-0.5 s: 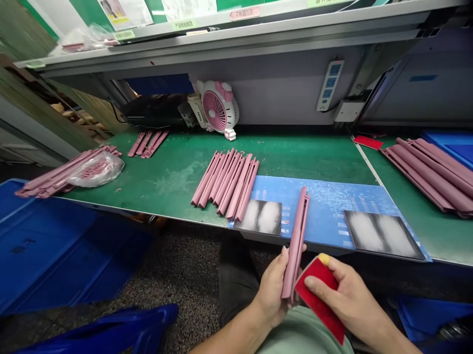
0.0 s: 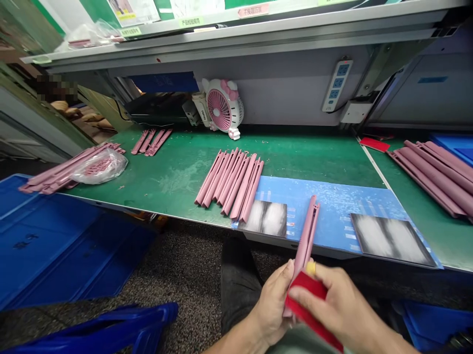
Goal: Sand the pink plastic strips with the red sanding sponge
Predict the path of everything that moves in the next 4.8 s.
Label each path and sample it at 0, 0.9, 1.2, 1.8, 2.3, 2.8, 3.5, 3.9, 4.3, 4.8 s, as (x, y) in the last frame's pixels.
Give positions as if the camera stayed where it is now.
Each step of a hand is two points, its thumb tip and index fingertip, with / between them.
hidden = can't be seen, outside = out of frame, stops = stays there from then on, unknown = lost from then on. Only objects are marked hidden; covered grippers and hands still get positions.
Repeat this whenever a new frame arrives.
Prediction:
red sanding sponge: (313, 307) (315, 233) (333, 203) (317, 317) (318, 289) (322, 212) (320, 222) stops
pink plastic strip: (303, 251) (295, 257) (293, 259) (305, 249) (303, 263) (294, 265) (304, 247) stops
right hand: (299, 272)/(309, 280) (302, 215)/(316, 220) (323, 192)/(338, 201) (302, 291)/(319, 301) (303, 258)/(322, 268) (309, 202)/(325, 209) (307, 213)/(310, 207) stops

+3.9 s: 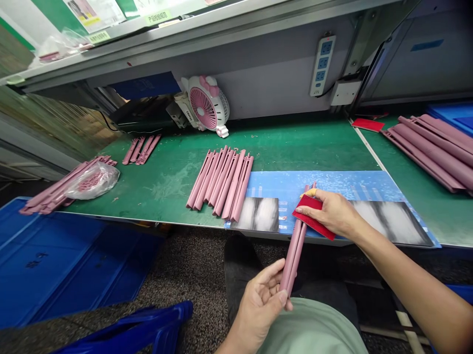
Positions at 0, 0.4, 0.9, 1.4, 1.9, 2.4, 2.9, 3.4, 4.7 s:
red sanding sponge: (313, 215) (313, 216) (312, 215) (312, 215) (312, 215) (311, 215) (312, 287) (324, 314) (313, 207)
pink plastic strip: (296, 244) (296, 244) (295, 244) (296, 245) (296, 244) (295, 246) (301, 238) (303, 248) (292, 262)
left hand: (287, 294)/(284, 262) (289, 291)/(285, 262) (288, 293)/(286, 261) (289, 292)/(286, 261) (283, 295)/(283, 266) (282, 279)/(287, 262) (290, 241)/(310, 263) (291, 243)/(311, 265) (281, 252)/(301, 274)
right hand: (299, 208)/(303, 202) (299, 207)/(303, 202) (298, 207)/(302, 201) (298, 207)/(303, 201) (298, 207)/(304, 202) (298, 208)/(303, 203) (295, 262)/(309, 265) (309, 303)/(323, 306) (301, 196)/(318, 200)

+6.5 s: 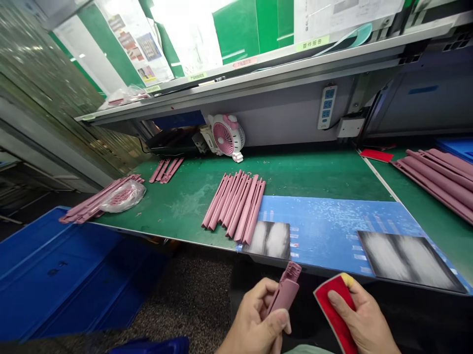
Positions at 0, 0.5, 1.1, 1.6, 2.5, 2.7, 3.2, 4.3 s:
red sanding sponge: (337, 310) (312, 299) (320, 301) (350, 288) (334, 301) (314, 319) (334, 318) (320, 322)
pink plastic strip: (283, 298) (290, 319) (295, 324) (293, 320) (279, 293) (287, 296) (287, 296) (269, 315)
left hand: (286, 314)/(286, 302) (308, 338)/(312, 326) (301, 336)/(310, 332) (306, 344)/(308, 308) (291, 307)/(286, 283) (301, 310)/(296, 280) (301, 310)/(296, 283) (267, 283)/(288, 281)
right hand: (324, 285)/(326, 288) (308, 296)/(306, 294) (311, 288)/(318, 288) (334, 264)/(340, 266) (324, 277)/(330, 283) (303, 299)/(316, 309) (324, 286)/(328, 293) (311, 295)/(312, 302)

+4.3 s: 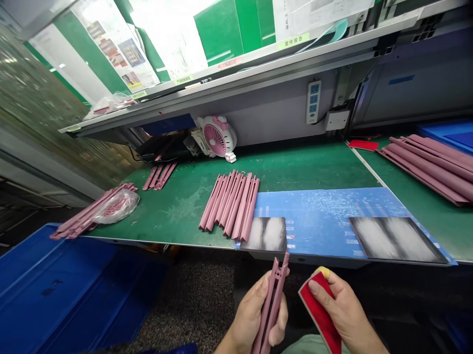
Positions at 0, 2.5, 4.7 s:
red sanding sponge: (320, 309) (454, 202) (334, 292)
pink plastic strip: (271, 307) (232, 201) hidden
left hand: (267, 276)/(288, 273) (244, 178)/(237, 172) (305, 271)/(328, 288)
right hand: (310, 284)/(312, 291) (447, 187)/(458, 187) (313, 290)/(334, 300)

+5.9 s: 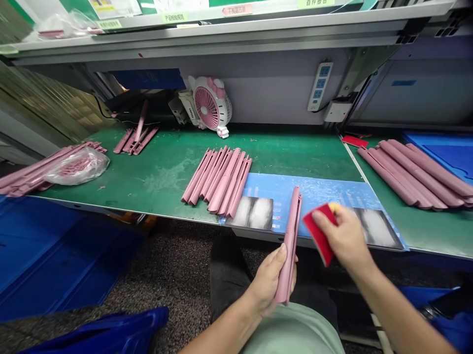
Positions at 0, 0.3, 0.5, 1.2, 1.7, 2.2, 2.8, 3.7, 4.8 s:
red sanding sponge: (321, 232) (310, 302) (331, 310) (308, 231) (307, 233) (307, 233) (303, 264) (364, 216) (302, 305)
pink plastic strip: (290, 247) (295, 243) (296, 241) (296, 244) (296, 246) (296, 246) (291, 256) (294, 261) (293, 251)
left hand: (283, 244)/(296, 262) (285, 239)/(300, 257) (285, 237)/(302, 256) (285, 240)/(306, 259) (286, 298)/(284, 266) (289, 294)/(285, 268) (286, 250)/(295, 287) (288, 250)/(301, 261) (285, 247)/(300, 259)
right hand: (311, 210)/(319, 219) (294, 293)/(312, 300) (312, 296)/(323, 297) (299, 220)/(304, 219) (293, 223)/(299, 223) (293, 223)/(301, 224) (292, 239)/(304, 243) (357, 205)/(361, 206) (287, 276)/(303, 288)

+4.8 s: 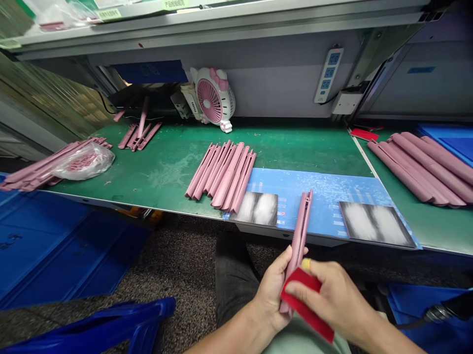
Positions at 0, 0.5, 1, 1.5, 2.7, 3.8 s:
red sanding sponge: (307, 302) (312, 228) (313, 223) (320, 247) (328, 241) (311, 263)
pink plastic strip: (297, 248) (290, 256) (283, 257) (276, 270) (278, 261) (284, 280)
left hand: (290, 244)/(305, 256) (281, 253)/(299, 261) (276, 266)/(289, 267) (276, 272)/(286, 278) (282, 275)/(283, 253) (288, 287)/(294, 272)
right hand: (291, 273)/(307, 285) (297, 210)/(314, 218) (299, 216)/(307, 221) (313, 243)/(314, 236) (317, 233)/(322, 228) (299, 247)/(293, 247)

